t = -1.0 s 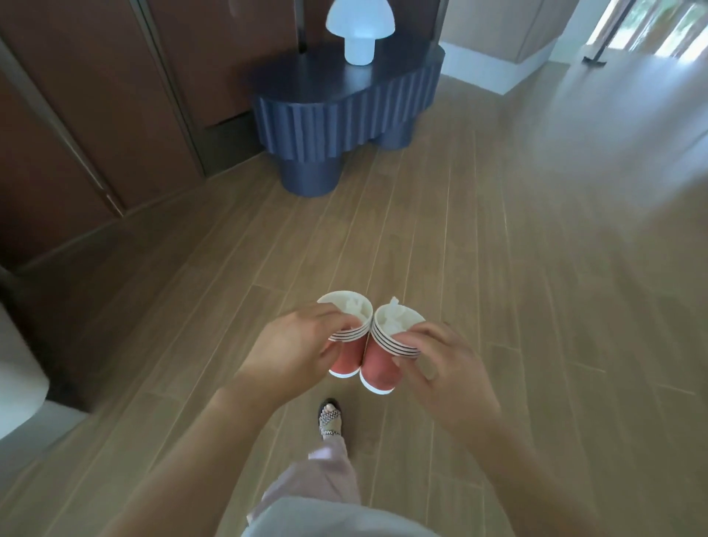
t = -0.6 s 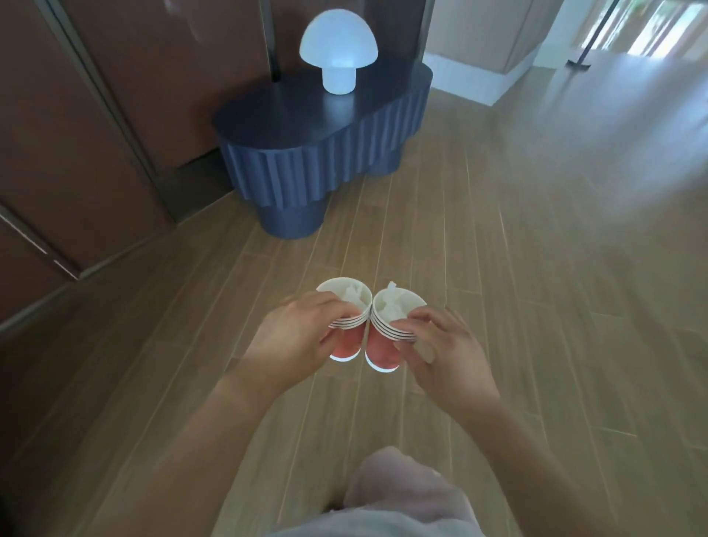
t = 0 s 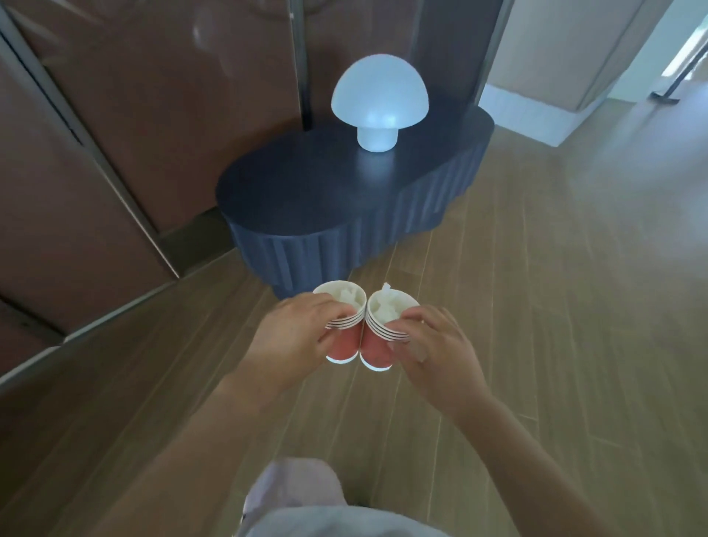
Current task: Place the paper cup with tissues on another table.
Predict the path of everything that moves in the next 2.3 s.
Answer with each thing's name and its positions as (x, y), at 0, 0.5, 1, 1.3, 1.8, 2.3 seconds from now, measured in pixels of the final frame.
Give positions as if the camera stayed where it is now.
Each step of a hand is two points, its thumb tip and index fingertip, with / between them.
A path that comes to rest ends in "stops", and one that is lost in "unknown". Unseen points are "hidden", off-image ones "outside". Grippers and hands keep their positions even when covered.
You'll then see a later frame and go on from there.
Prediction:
stack of red paper cups with tissues: (341, 319) (342, 167) (339, 128) (338, 134) (333, 155) (337, 163)
stack of red paper cups with tissues: (386, 327) (367, 169) (358, 134) (356, 135) (348, 146) (353, 153)
left hand: (331, 334)/(351, 312) (339, 171)/(349, 159) (343, 132)/(347, 130) (341, 139)/(345, 138) (334, 159)/(334, 157) (335, 168)/(336, 168)
right hand: (398, 343)/(390, 328) (376, 179)/(367, 168) (362, 139)/(360, 137) (361, 142)/(361, 141) (355, 151)/(353, 151) (360, 157)/(356, 156)

